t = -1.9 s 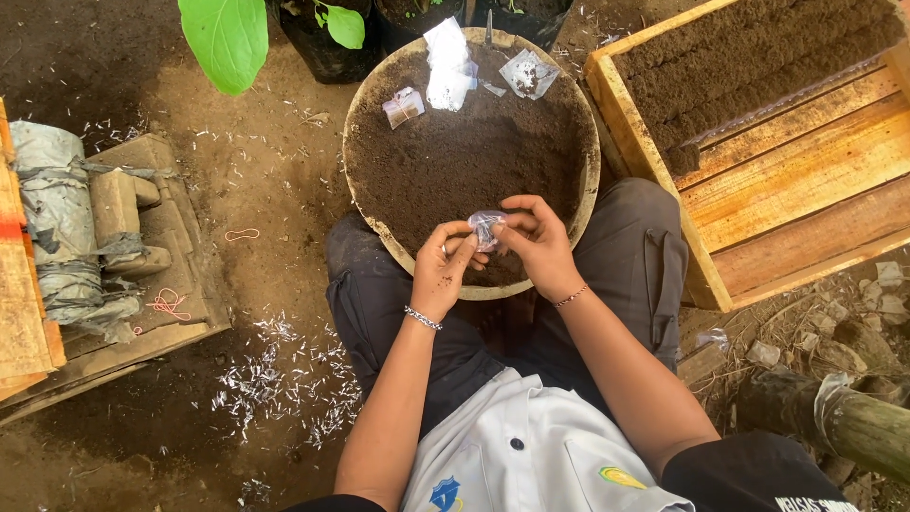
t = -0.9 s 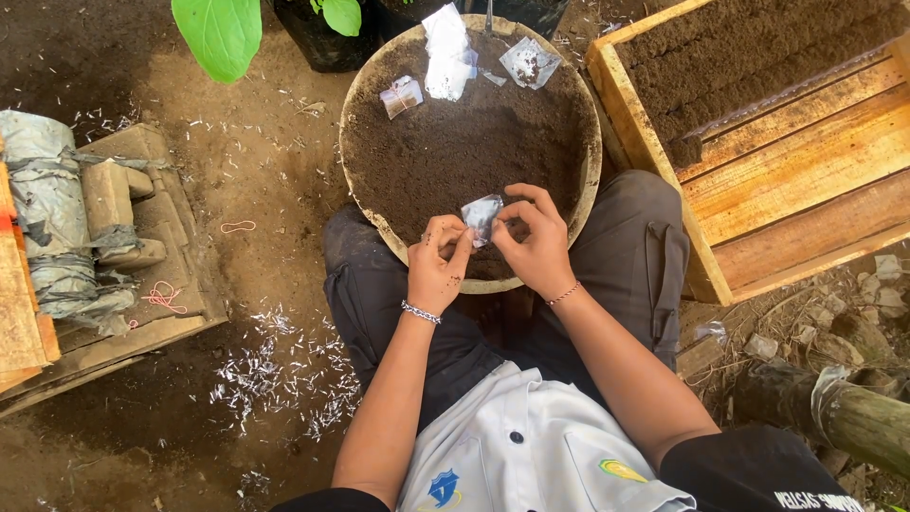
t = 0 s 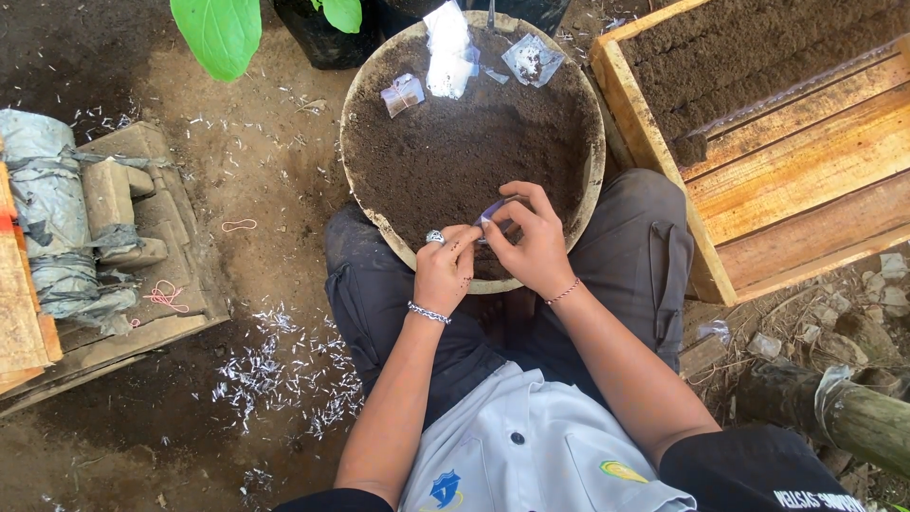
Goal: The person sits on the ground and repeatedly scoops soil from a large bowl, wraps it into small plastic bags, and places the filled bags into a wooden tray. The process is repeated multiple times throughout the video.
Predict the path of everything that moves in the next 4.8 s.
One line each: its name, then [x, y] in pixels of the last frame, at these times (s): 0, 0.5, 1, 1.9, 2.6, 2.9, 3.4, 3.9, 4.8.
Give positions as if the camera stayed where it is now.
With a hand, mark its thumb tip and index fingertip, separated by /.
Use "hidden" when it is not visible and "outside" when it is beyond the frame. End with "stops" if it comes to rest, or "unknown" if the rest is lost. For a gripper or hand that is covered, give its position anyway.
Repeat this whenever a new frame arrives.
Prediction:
small clear plastic bag: [488, 219] [480, 228] [448, 215] [459, 207] [459, 205] [452, 198] [430, 180] [454, 193] [459, 205]
left hand: [469, 238]/[482, 234] [473, 236]/[474, 221] [448, 232]/[446, 212] [461, 215]/[459, 208] [463, 213]/[458, 197] [463, 208]/[457, 185] [440, 192]/[430, 166] [462, 201]/[450, 179] [467, 225]/[462, 183]
right hand: [488, 224]/[494, 224] [482, 224]/[483, 215] [438, 227]/[450, 195] [483, 133]/[482, 166] [480, 132]/[456, 165] [504, 127]/[462, 139] [442, 241]/[444, 208] [475, 181]/[488, 167] [459, 219]/[460, 196]

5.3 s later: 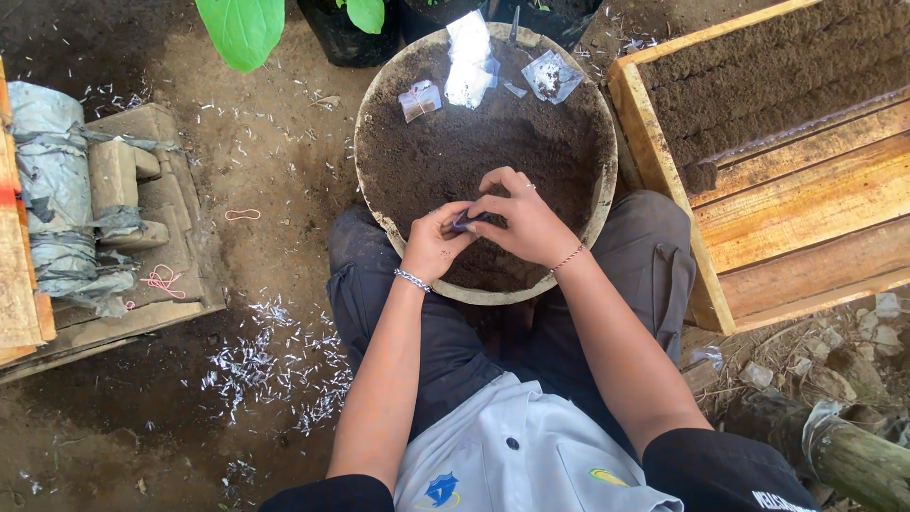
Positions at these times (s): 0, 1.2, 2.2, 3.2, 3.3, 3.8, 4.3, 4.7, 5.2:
small clear plastic bag: [461, 222] [447, 218] [464, 221] [463, 217] [467, 215] [467, 216] [460, 214] [474, 232] [761, 172]
left hand: [480, 231]/[477, 207] [455, 228]/[454, 199] [477, 222]/[470, 203] [473, 222]/[462, 192] [475, 220]/[464, 190] [476, 221]/[468, 195] [479, 221]/[470, 202] [490, 238]/[490, 214] [493, 223]/[486, 202]
right hand: [474, 226]/[473, 215] [433, 222]/[433, 177] [516, 126]/[503, 140] [518, 133]/[504, 153] [512, 134]/[500, 153] [504, 138]/[496, 156] [509, 159]/[517, 169] [472, 253]/[461, 221] [734, 174]/[751, 162]

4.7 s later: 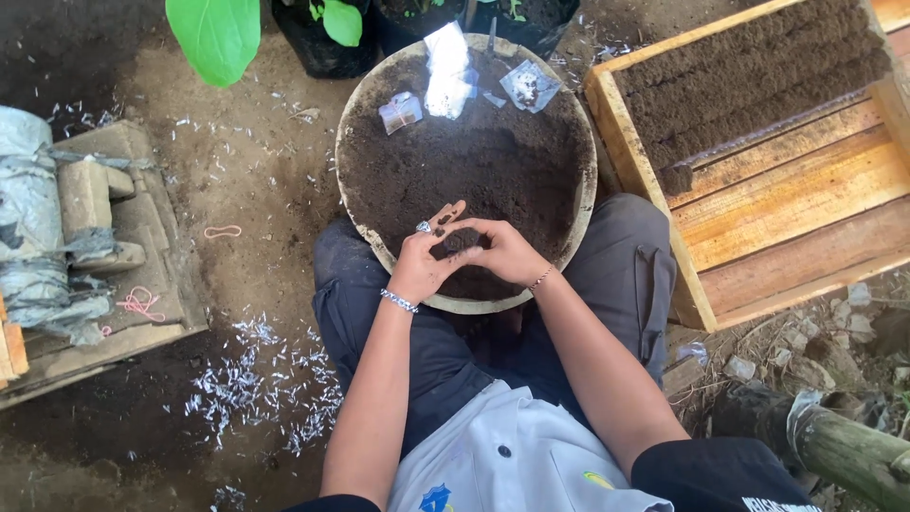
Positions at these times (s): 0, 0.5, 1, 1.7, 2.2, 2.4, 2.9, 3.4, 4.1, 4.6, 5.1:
small clear plastic bag: [459, 242] [734, 174] [702, 176] [691, 174] stops
small clear plastic bag: hidden hidden hidden hidden hidden hidden hidden [501, 235] [475, 227] [469, 231] [484, 221]
small clear plastic bag: hidden hidden hidden hidden hidden hidden hidden [501, 245] [505, 179] [499, 163] [499, 163]
left hand: [475, 248]/[474, 224] [478, 232]/[470, 211] [487, 233]/[478, 213] [464, 245]/[470, 225] [446, 248]/[454, 219] [451, 248]/[458, 221] [455, 238]/[462, 215] [481, 222]/[484, 202] [462, 225]/[453, 214] [459, 231]/[448, 209] [474, 233]/[487, 237]
right hand: [457, 263]/[446, 232] [708, 177]/[723, 165] [684, 188]/[698, 168] [647, 140]/[648, 122] [445, 103]/[451, 66] [446, 93]/[450, 70] [459, 74]/[453, 57] [507, 216]/[502, 213] [511, 183]/[508, 186] [479, 230]/[468, 208] [491, 254]/[485, 241]

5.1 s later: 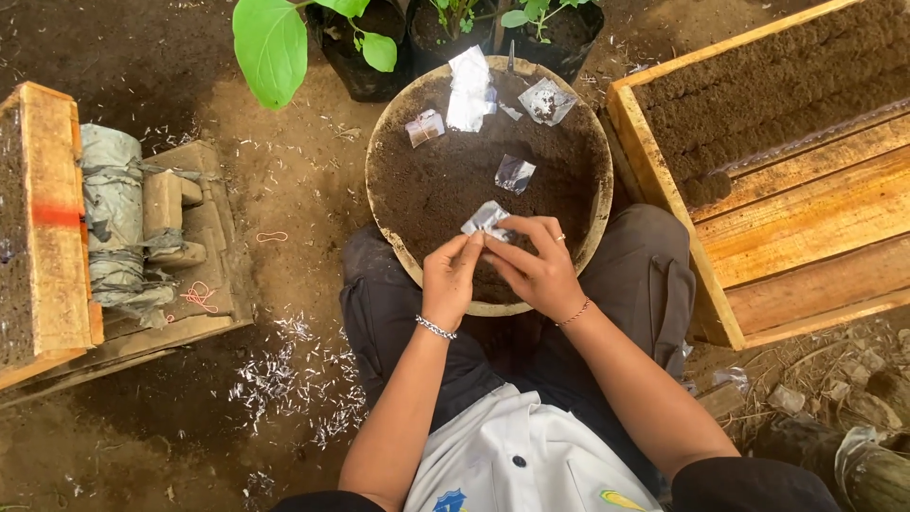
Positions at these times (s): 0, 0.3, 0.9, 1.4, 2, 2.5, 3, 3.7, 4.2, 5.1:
small clear plastic bag: [486, 223] [492, 252] [485, 257] [486, 258] [487, 261] [491, 256] [487, 258] [433, 240] [469, 238] [473, 238]
left hand: [478, 235]/[490, 238] [483, 255]/[486, 264] [482, 254]/[488, 267] [484, 261]/[490, 264] [470, 266]/[461, 261] [486, 271]/[480, 263] [481, 272]/[475, 255] [435, 253]/[431, 240] [471, 244]/[469, 230] [471, 244]/[467, 230]
right hand: [492, 254]/[485, 241] [508, 253]/[512, 208] [490, 269]/[495, 260] [507, 256]/[501, 254] [500, 261]/[507, 233] [503, 256]/[515, 236] [495, 259]/[505, 235] [476, 277]/[473, 247] [513, 172]/[512, 194] [494, 166]/[489, 188]

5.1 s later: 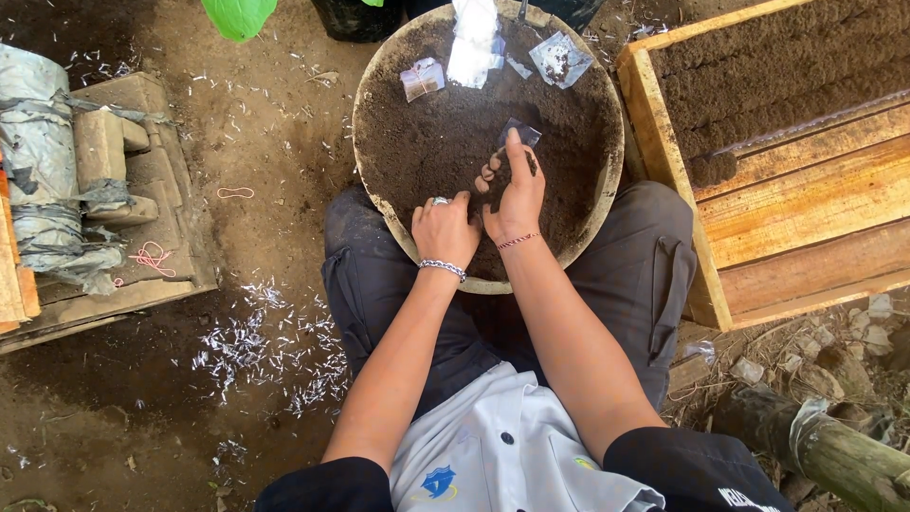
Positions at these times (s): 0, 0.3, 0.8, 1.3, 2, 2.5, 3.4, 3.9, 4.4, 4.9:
small clear plastic bag: [472, 209] [472, 208] [462, 193] [443, 189] [467, 204] [464, 198] [456, 208] [455, 211] [467, 216] [467, 215]
left hand: [470, 216]/[466, 200] [475, 219]/[470, 202] [468, 203]/[459, 182] [453, 200]/[448, 181] [479, 215]/[470, 194] [474, 207]/[464, 188] [477, 219]/[469, 191] [466, 224]/[465, 195] [483, 221]/[483, 195] [480, 221]/[476, 189]
right hand: [510, 133]/[502, 157] [508, 138]/[496, 166] [502, 164]/[505, 166] [465, 236]/[473, 211] [499, 153]/[493, 148] [469, 206]/[465, 179] [484, 175]/[485, 168] [503, 158]/[502, 171] [525, 127]/[510, 145] [519, 135]/[499, 155]

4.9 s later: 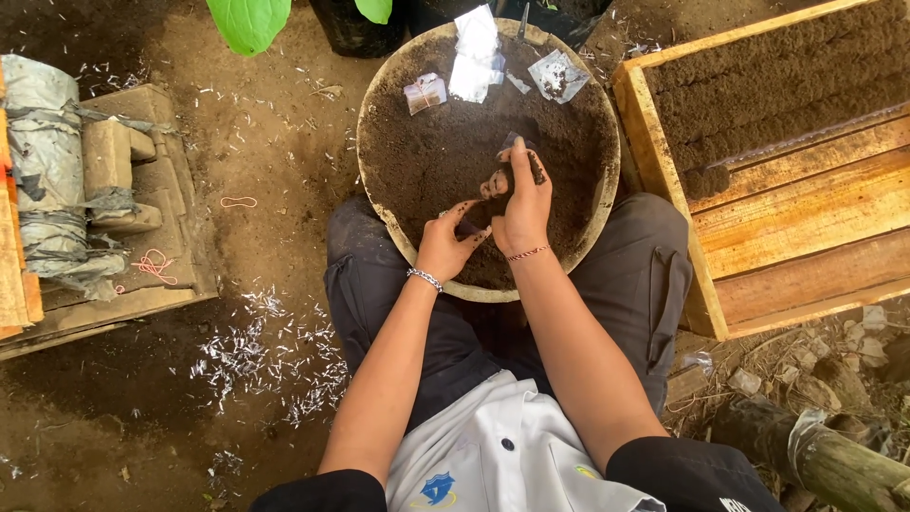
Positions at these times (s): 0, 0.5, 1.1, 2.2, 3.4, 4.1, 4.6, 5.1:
small clear plastic bag: [469, 223] [472, 220] [611, 184] [729, 174] stops
small clear plastic bag: [513, 142] [513, 142] [513, 142] [513, 142] [479, 198] [476, 216] stops
left hand: [482, 229]/[479, 198] [487, 230]/[484, 208] [492, 236]/[484, 203] [493, 236]/[487, 215] [475, 204]/[477, 199] [473, 218]/[473, 199] [471, 211]/[467, 213] [475, 222]/[478, 220]
right hand: [522, 145]/[502, 164] [529, 192]/[524, 176] [586, 193]/[597, 178] [763, 192]/[787, 160] [487, 208]/[486, 197] [477, 221]/[478, 213] [483, 217]/[490, 204] [487, 215]/[486, 213]

